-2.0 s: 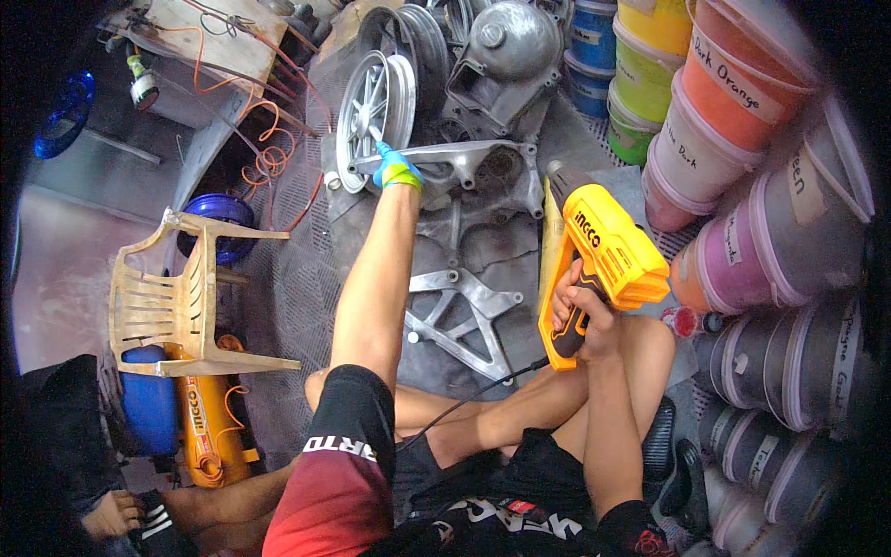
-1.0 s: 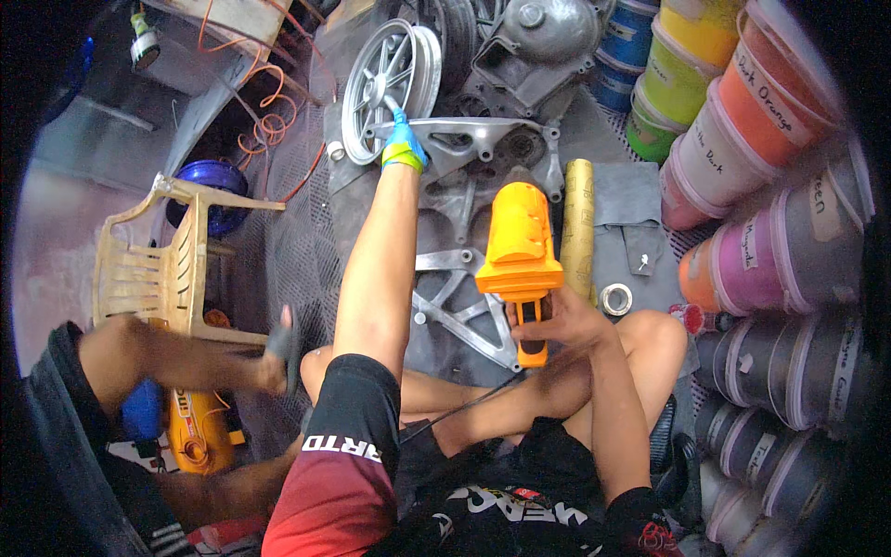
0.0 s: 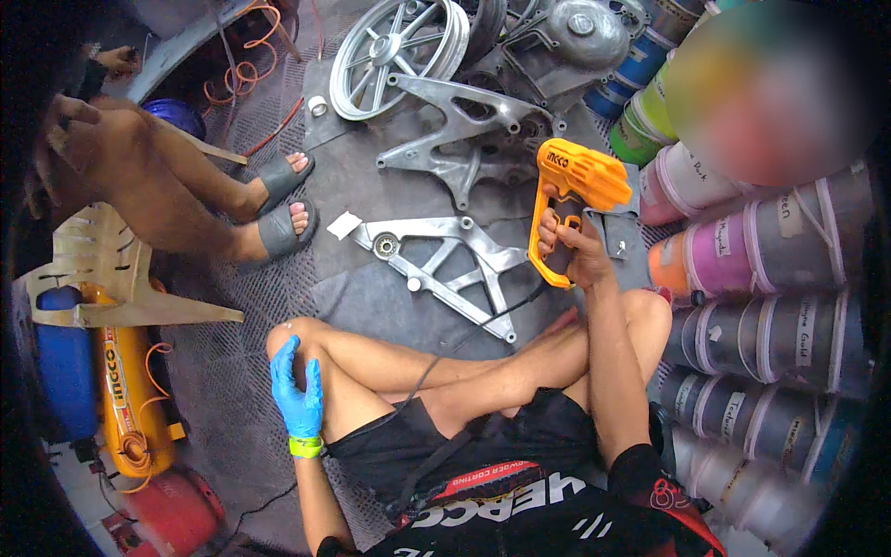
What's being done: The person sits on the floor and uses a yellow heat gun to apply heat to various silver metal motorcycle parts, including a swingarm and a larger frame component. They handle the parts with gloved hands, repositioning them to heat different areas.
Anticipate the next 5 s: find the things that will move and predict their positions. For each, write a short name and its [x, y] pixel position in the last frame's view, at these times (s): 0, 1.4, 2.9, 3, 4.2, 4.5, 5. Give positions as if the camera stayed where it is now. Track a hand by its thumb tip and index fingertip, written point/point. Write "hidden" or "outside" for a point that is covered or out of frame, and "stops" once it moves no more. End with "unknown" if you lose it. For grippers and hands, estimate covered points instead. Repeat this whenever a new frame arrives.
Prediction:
left hand: [312, 360]/[295, 339] [323, 351]/[297, 333] [456, 301]/[469, 310] [460, 299]/[472, 305] [465, 292]/[472, 294] [469, 293]/[476, 295] [465, 323]/[454, 311]
right hand: [562, 221]/[551, 192] [556, 200]/[551, 194] stops

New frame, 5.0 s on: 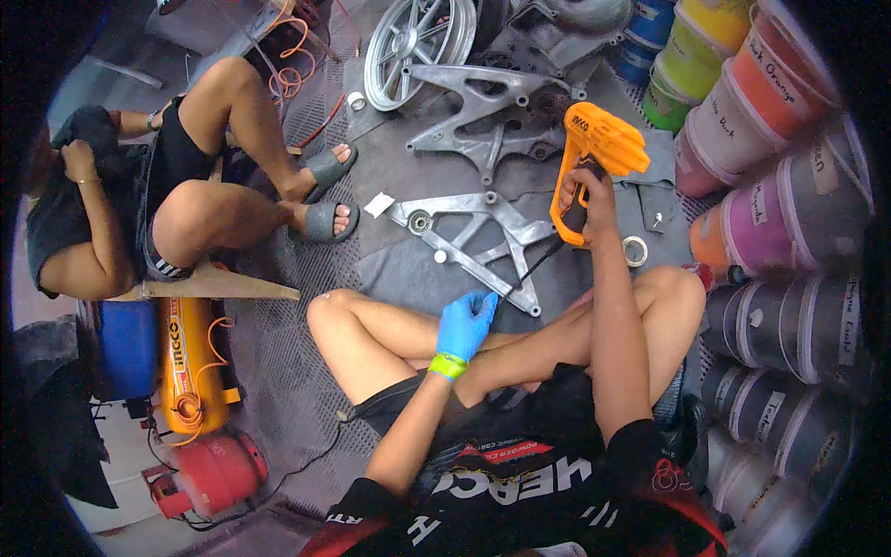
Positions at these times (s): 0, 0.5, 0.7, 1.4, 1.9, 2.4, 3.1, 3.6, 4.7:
yellow heat gun: [599, 149] [580, 148] [586, 146] [581, 139] [587, 141] [585, 145] [585, 141] [587, 143] [593, 142]
left hand: [493, 296]/[486, 285] [508, 313]/[491, 267] [491, 311]/[481, 272] [405, 279]/[397, 262] stops

